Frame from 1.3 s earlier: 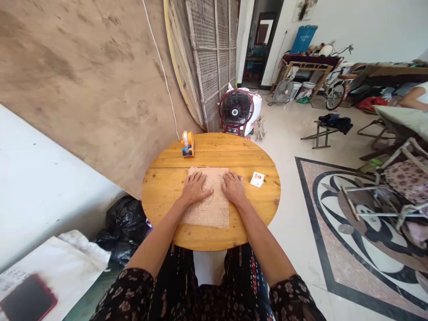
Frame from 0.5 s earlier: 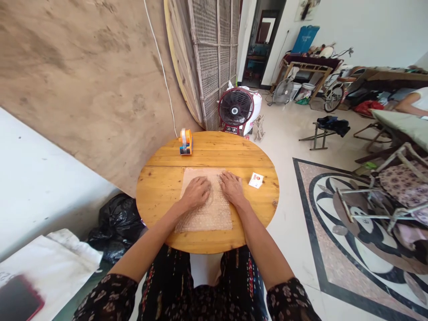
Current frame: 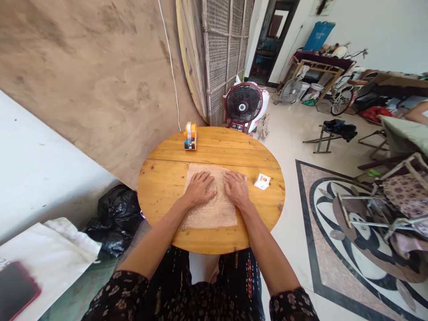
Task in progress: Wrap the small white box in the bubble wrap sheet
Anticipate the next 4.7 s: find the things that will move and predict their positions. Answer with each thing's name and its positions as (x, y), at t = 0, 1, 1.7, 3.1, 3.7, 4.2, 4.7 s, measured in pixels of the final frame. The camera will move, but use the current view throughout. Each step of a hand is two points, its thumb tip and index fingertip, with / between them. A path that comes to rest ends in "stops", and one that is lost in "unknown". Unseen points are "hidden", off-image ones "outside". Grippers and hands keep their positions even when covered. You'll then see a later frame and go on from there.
small white box: (262, 182) (262, 182) (262, 182) (262, 182) (262, 182) (263, 182) (251, 183)
bubble wrap sheet: (211, 196) (210, 197) (208, 196) (208, 197) (208, 198) (202, 197) (208, 198)
right hand: (226, 182)/(223, 175) (222, 183)/(222, 175) (223, 181)/(220, 178) (220, 185)/(223, 173) (231, 181)/(230, 176) (262, 186)/(265, 172) (248, 191)/(250, 180)

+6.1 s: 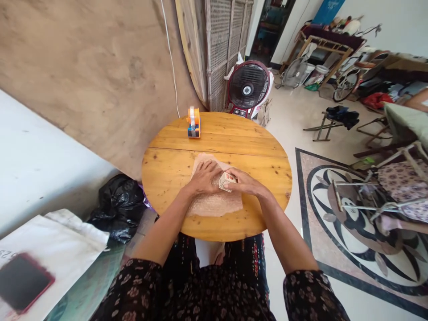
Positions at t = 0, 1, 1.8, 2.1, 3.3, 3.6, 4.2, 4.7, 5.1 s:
small white box: (227, 182) (218, 182) stops
left hand: (221, 188)/(224, 169) (208, 175)/(218, 167) (206, 174)/(216, 167) (204, 179)/(214, 171) (210, 172)/(219, 167) (202, 173)/(207, 162) (203, 194)/(209, 175) (201, 198)/(209, 178) (200, 197)/(210, 176)
right hand: (225, 186)/(224, 177) (217, 194)/(212, 175) (218, 191)/(217, 177) (220, 192)/(221, 177) (226, 173)/(223, 165) (235, 168)/(234, 161) (232, 176)/(229, 166) (227, 189)/(222, 175) (222, 191)/(216, 175)

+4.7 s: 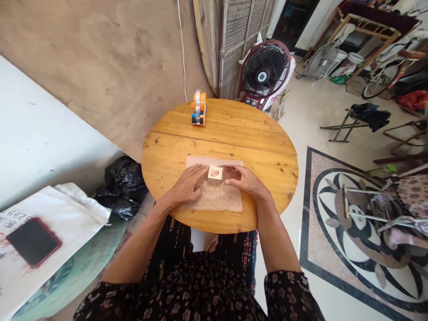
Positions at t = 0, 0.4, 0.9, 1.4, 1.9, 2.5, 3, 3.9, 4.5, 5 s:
bubble wrap sheet: (215, 185) (213, 185) (213, 184) (215, 184) (216, 175) (219, 172) stops
left hand: (198, 188)/(209, 169) (198, 187)/(209, 167) (199, 187)/(210, 167) (202, 210)/(207, 194) (209, 180)/(211, 179) (211, 171)/(212, 170) (211, 170)/(211, 171) stops
right hand: (225, 182)/(222, 167) (220, 184)/(216, 167) (220, 183)/(217, 166) (220, 183)/(220, 173) (225, 173)/(224, 159) (228, 171)/(226, 169) (231, 171)/(230, 176) (230, 174)/(225, 168) (223, 176)/(220, 172) (217, 182)/(213, 173)

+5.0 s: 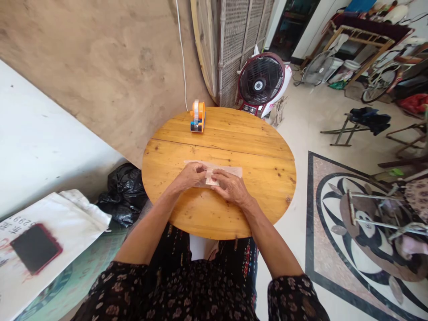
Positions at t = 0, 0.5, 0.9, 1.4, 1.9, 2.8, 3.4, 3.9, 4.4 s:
left hand: (210, 174)/(208, 176) (192, 177)/(189, 172) (196, 176)/(187, 170) (198, 178)/(195, 179) (204, 175)/(202, 176) (200, 175)/(197, 182) (209, 175)/(210, 178) (208, 183)/(215, 183) (214, 183)/(216, 182)
right hand: (213, 187)/(210, 178) (213, 186)/(211, 179) (213, 186)/(211, 179) (213, 186)/(210, 178) (213, 187)/(208, 179) (213, 187)/(208, 180) (213, 186)/(211, 175) (213, 186)/(212, 170) (214, 189)/(211, 172)

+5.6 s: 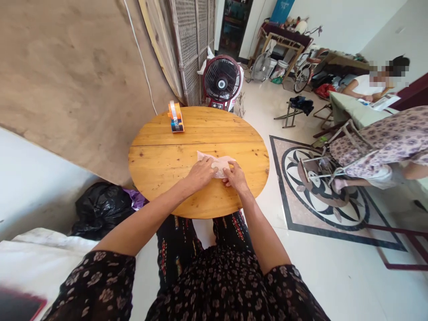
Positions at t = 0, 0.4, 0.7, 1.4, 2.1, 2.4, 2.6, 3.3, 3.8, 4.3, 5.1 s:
bubble wrap sheet: (218, 166) (218, 166) (215, 164) (212, 159) (209, 158) (208, 157) (207, 156) (209, 154) (207, 154) (207, 153) (215, 157)
left hand: (213, 171)/(214, 171) (213, 171)/(215, 172) (213, 170)/(214, 170) (209, 168)/(219, 154) (207, 171)/(212, 154) (209, 168)/(208, 158) (208, 168)/(210, 160) (216, 165)/(213, 169) (212, 167)/(211, 165) stops
right hand: (225, 169)/(227, 162) (225, 168)/(225, 162) (221, 167)/(221, 158) (216, 167)/(218, 152) (215, 172)/(214, 154) (215, 172)/(213, 153) (215, 172)/(211, 155) (217, 158)/(210, 154) (219, 155)/(209, 154) (211, 148)/(210, 134) (213, 144)/(212, 146)

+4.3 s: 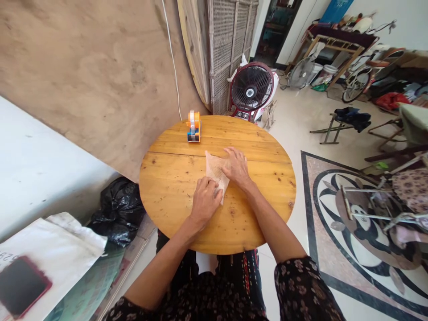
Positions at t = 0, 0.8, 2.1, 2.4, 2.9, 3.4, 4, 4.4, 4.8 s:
bubble wrap sheet: (217, 172) (226, 177) (226, 178) (227, 175) (227, 177) (223, 178) stops
right hand: (223, 166)/(224, 150) (227, 160)/(225, 163) (228, 160)/(224, 156) (235, 155)/(233, 150) (236, 179)/(228, 178) (227, 180)/(223, 184) (228, 182)/(219, 172) (227, 182)/(223, 181) (226, 183)/(222, 185)

